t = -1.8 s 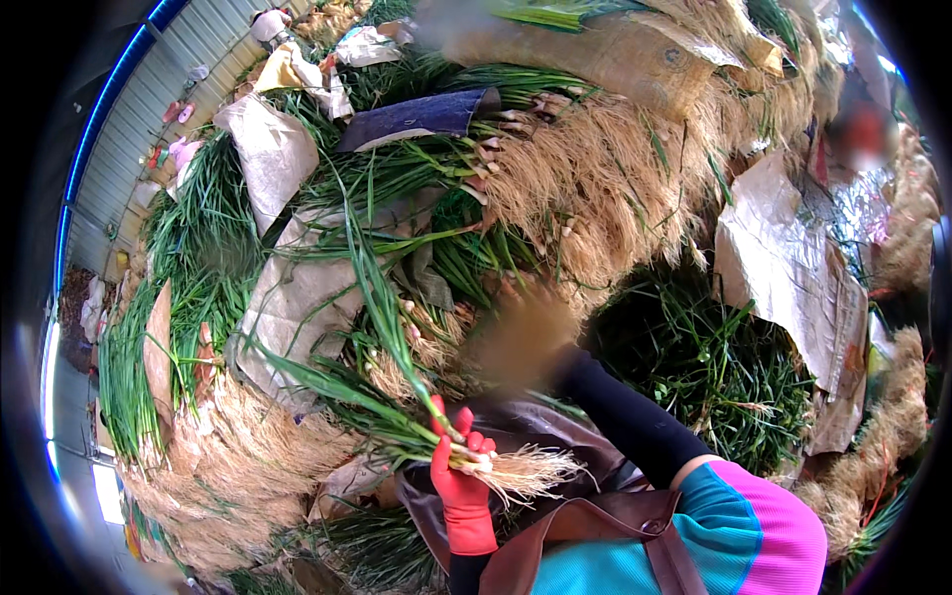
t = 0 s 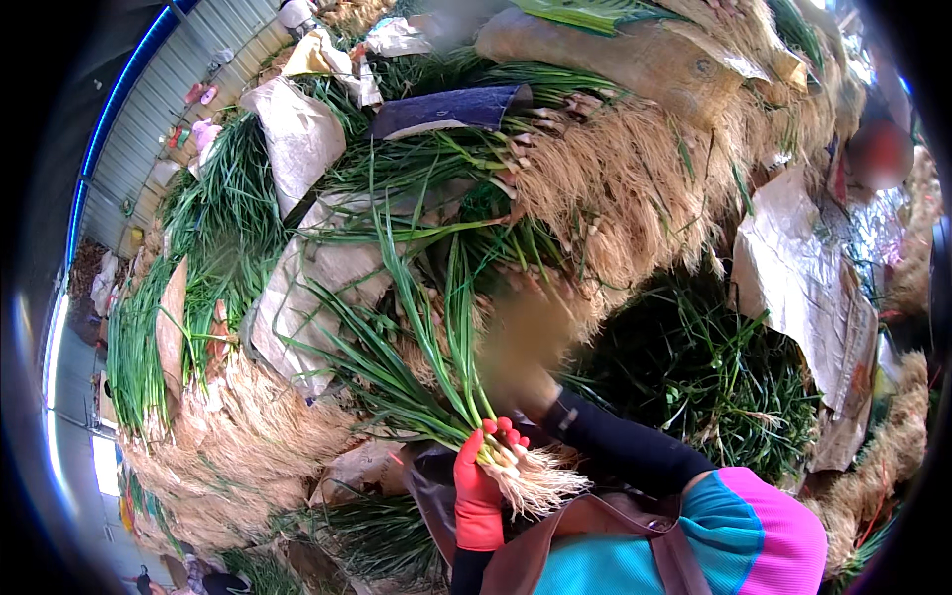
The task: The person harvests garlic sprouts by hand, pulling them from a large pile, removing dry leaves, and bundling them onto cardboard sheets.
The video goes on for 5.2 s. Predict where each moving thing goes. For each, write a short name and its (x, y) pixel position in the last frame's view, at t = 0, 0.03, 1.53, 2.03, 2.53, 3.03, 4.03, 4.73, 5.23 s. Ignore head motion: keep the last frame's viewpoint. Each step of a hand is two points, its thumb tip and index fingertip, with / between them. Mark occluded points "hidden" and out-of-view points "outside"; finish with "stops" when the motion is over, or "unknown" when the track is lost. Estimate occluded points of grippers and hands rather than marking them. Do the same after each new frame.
small bunch of trimmed garlic sprouts: (439, 405) (434, 404) (388, 388) (376, 419) (390, 410) (267, 436) (365, 432) (312, 295) hidden
thick bunch of garlic sprouts: hidden hidden hidden hidden hidden hidden (377, 358) (516, 205) (362, 331)
purple sheet with tan underside: (449, 112) (449, 112) (449, 112) (451, 101) (471, 104) stops
left hand: (477, 432)/(491, 430) (476, 433)/(490, 431) (439, 420)/(448, 408) (434, 447)/(439, 434) (441, 448)/(447, 435) (327, 473)/(334, 461) (420, 451)/(428, 433) (315, 323)/(299, 311) (411, 375)/(412, 350)
right hand: (489, 370)/(489, 382) (501, 372)/(501, 384) (507, 249)/(491, 210) (516, 65)/(518, 42) (492, 212)/(478, 156) (371, 293)/(355, 258) (410, 408)/(395, 395) (520, 252)/(513, 234) (441, 303)/(440, 285)

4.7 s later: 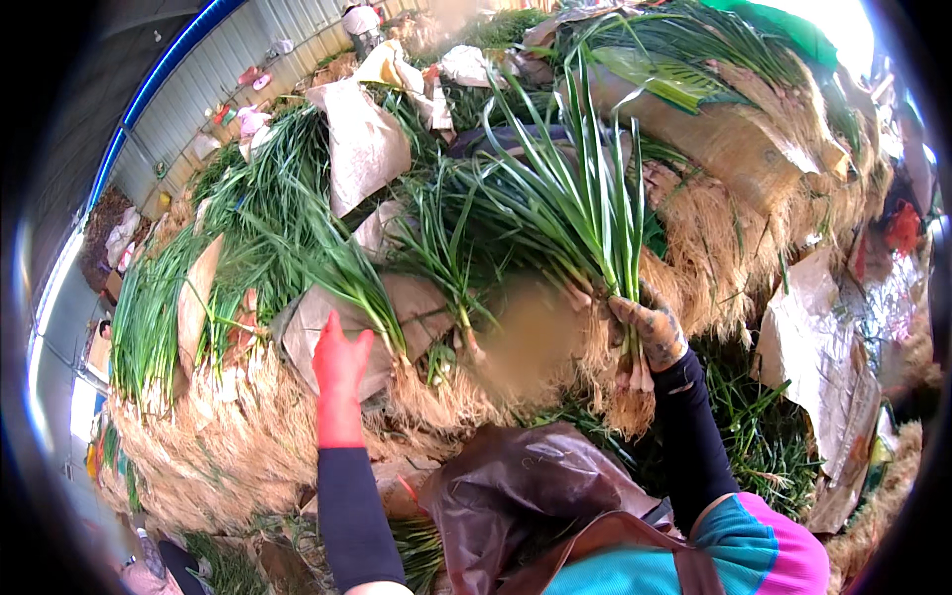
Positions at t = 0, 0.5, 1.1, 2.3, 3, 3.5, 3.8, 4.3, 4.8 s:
thick bunch of garlic sprouts: (613, 260) (432, 352) (407, 373) (450, 396) (464, 394) (339, 328) (424, 362) (470, 370) (490, 412)
left hand: (370, 334)/(353, 318) (475, 404)/(480, 380) (444, 415)/(452, 403) (480, 441)/(490, 442) (505, 425)/(514, 428) (366, 356)/(378, 347) (470, 385)/(481, 371) (522, 400)/(530, 407) (532, 459)/(543, 464)
right hand: (612, 304)/(603, 286) (500, 339)/(502, 320) (524, 375)/(530, 370) (494, 381)/(488, 383) (523, 408)/(518, 387) (585, 370)/(596, 366) (563, 322)/(579, 328) (539, 358)/(545, 349) (542, 396)/(535, 394)

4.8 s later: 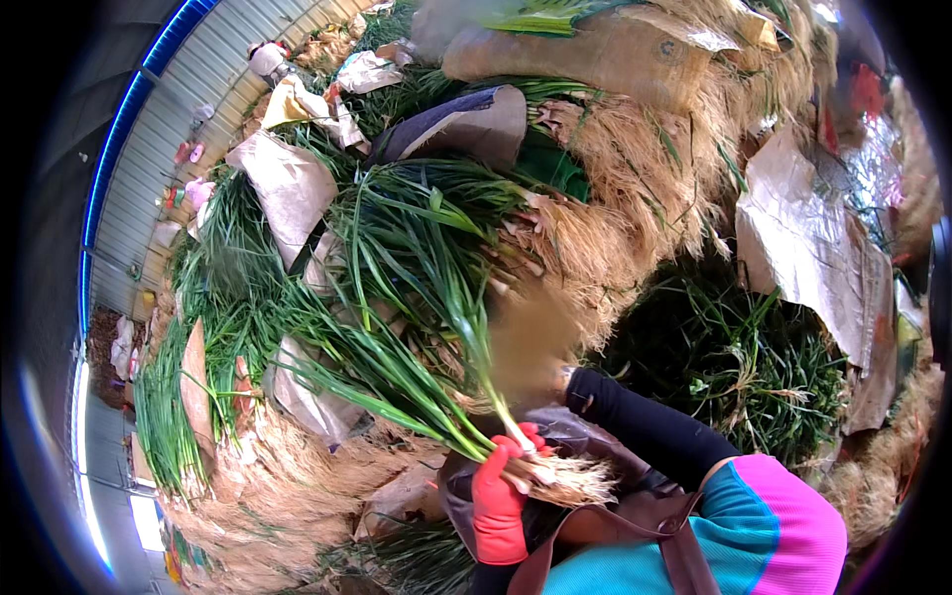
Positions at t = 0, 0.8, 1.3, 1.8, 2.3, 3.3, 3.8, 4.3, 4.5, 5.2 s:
thick bunch of garlic sprouts: (443, 414) (448, 413) (449, 444) (444, 452) (450, 452) (360, 450) (368, 445) (402, 388) (436, 381) (434, 388)
left hand: (497, 448)/(511, 450) (477, 505)/(488, 510) (509, 496)/(517, 483) (504, 501)/(512, 484) (503, 506)/(512, 487) (425, 520)/(417, 473) (428, 494)/(411, 457) (459, 433)/(470, 402) (495, 408)/(509, 393) (488, 420)/(503, 397)
right hand: (499, 380)/(499, 377) (468, 415)/(459, 418) (490, 413)/(486, 417) (496, 433)/(492, 427) (467, 390)/(461, 362) (495, 369)/(495, 361) (578, 361)/(571, 317) (532, 370)/(544, 358) (557, 410)/(559, 392) (561, 338)/(562, 338)

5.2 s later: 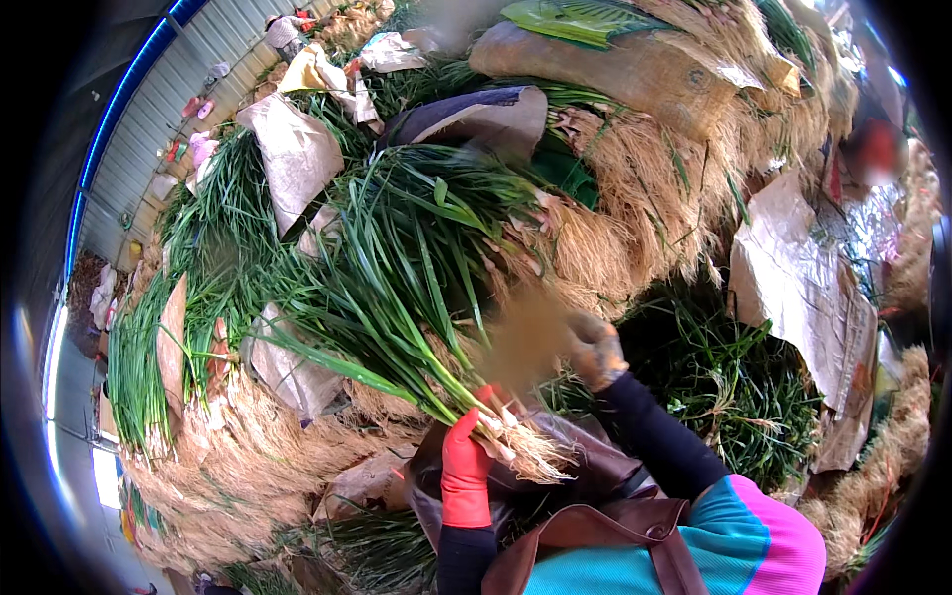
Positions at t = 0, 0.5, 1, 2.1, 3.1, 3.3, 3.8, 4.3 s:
thick bunch of garlic sprouts: (419, 372) (424, 375) (425, 373) (435, 379) (386, 369) (413, 355) (422, 357) (436, 361)
left hand: (470, 411)/(487, 390) (462, 410)/(473, 382) (459, 421)/(477, 382) (488, 432)/(503, 396) (458, 418)/(476, 392) (489, 390)/(502, 373) (499, 390)/(511, 376) (507, 387)/(522, 376)
right hand: (554, 338)/(555, 339) (514, 412)/(517, 399) (512, 389)/(495, 366) (485, 355)/(480, 356) (514, 265)/(530, 259) (535, 287)/(552, 281) (524, 352)/(524, 349) (529, 342)/(526, 345)

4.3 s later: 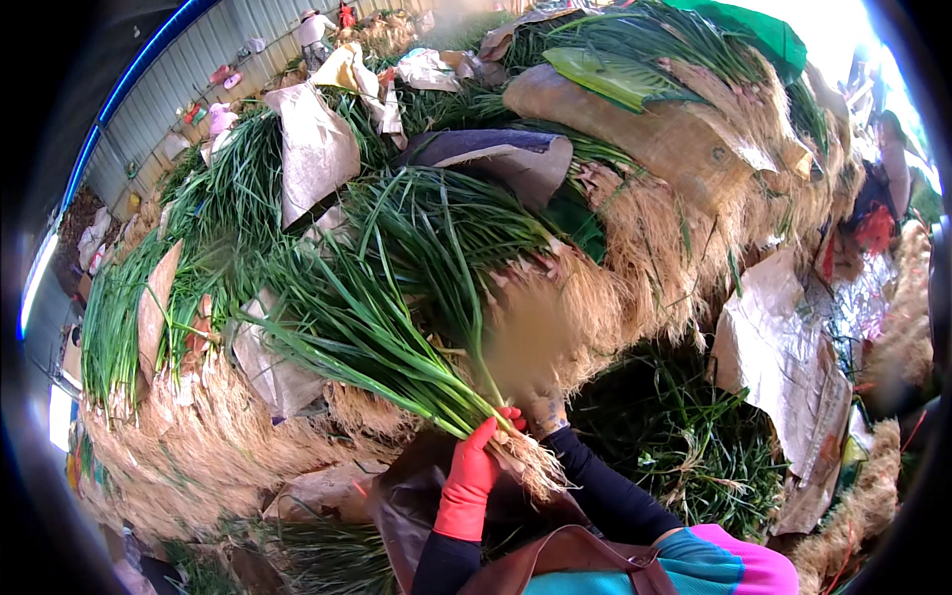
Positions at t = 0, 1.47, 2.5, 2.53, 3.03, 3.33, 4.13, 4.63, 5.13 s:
thick bunch of garlic sprouts: (424, 384) (428, 386) (445, 376) (447, 375) (440, 351) (428, 362) (363, 382) (422, 392) (395, 413)
left hand: (490, 419)/(506, 411) (476, 436)/(492, 422) (507, 419)/(520, 409) (510, 417)/(524, 409) (513, 404)/(517, 389) (514, 413)/(520, 399) (430, 448)/(451, 411) (483, 444)/(500, 430) (433, 482)/(452, 468)
right hand: (517, 379)/(512, 381) (493, 402)/(496, 401) (601, 398)/(584, 366) (606, 404)/(582, 370) (483, 413)/(476, 392) (520, 391)/(519, 384) (538, 299)/(550, 301) (495, 411)/(501, 397) (494, 409)/(497, 397)

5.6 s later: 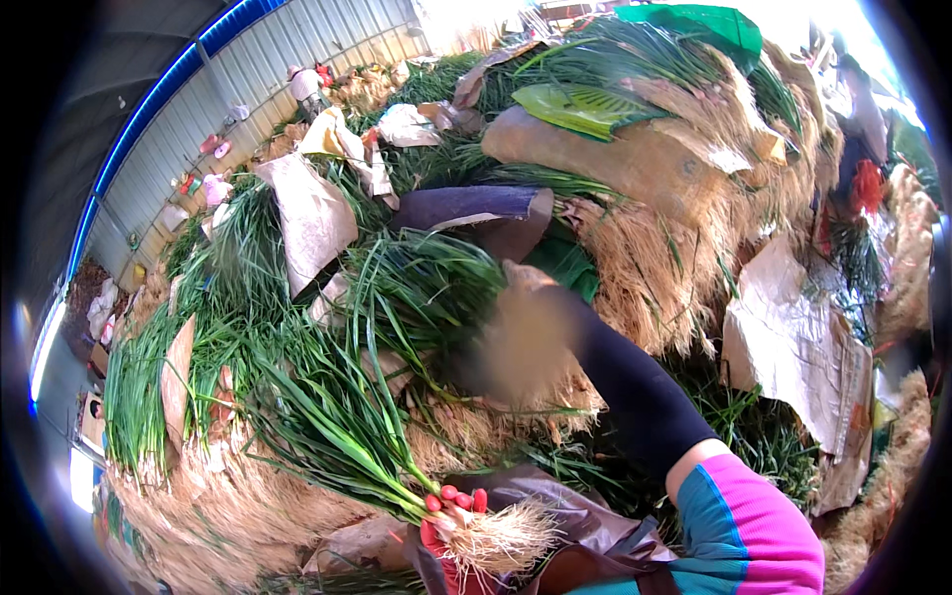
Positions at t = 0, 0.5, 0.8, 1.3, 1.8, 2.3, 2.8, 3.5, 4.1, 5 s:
thick bunch of garlic sprouts: (372, 464) (387, 468) (393, 468) (393, 475) (450, 448) (441, 465) (448, 444) (450, 453) (414, 469) (445, 475)
clump of untrimmed garlic sprouts: (469, 290) (497, 308) (491, 319) (503, 325) stops
left hand: (428, 506)/(440, 505) (438, 522)/(453, 503) (443, 515)/(443, 480) (448, 518)/(461, 467) (500, 493)/(517, 462) (489, 514)/(508, 487) (489, 495)/(508, 456) (495, 492)/(510, 452) (457, 526)/(457, 474) (486, 518)/(505, 479)
right hand: (508, 297)/(513, 260) (561, 292)/(560, 278) (532, 345)/(536, 323) (599, 432)/(596, 420) (549, 455)/(550, 445) (538, 442)/(537, 446) (551, 421)/(564, 417) (561, 398)/(559, 390) (505, 389)/(503, 382) (544, 455)/(541, 428)

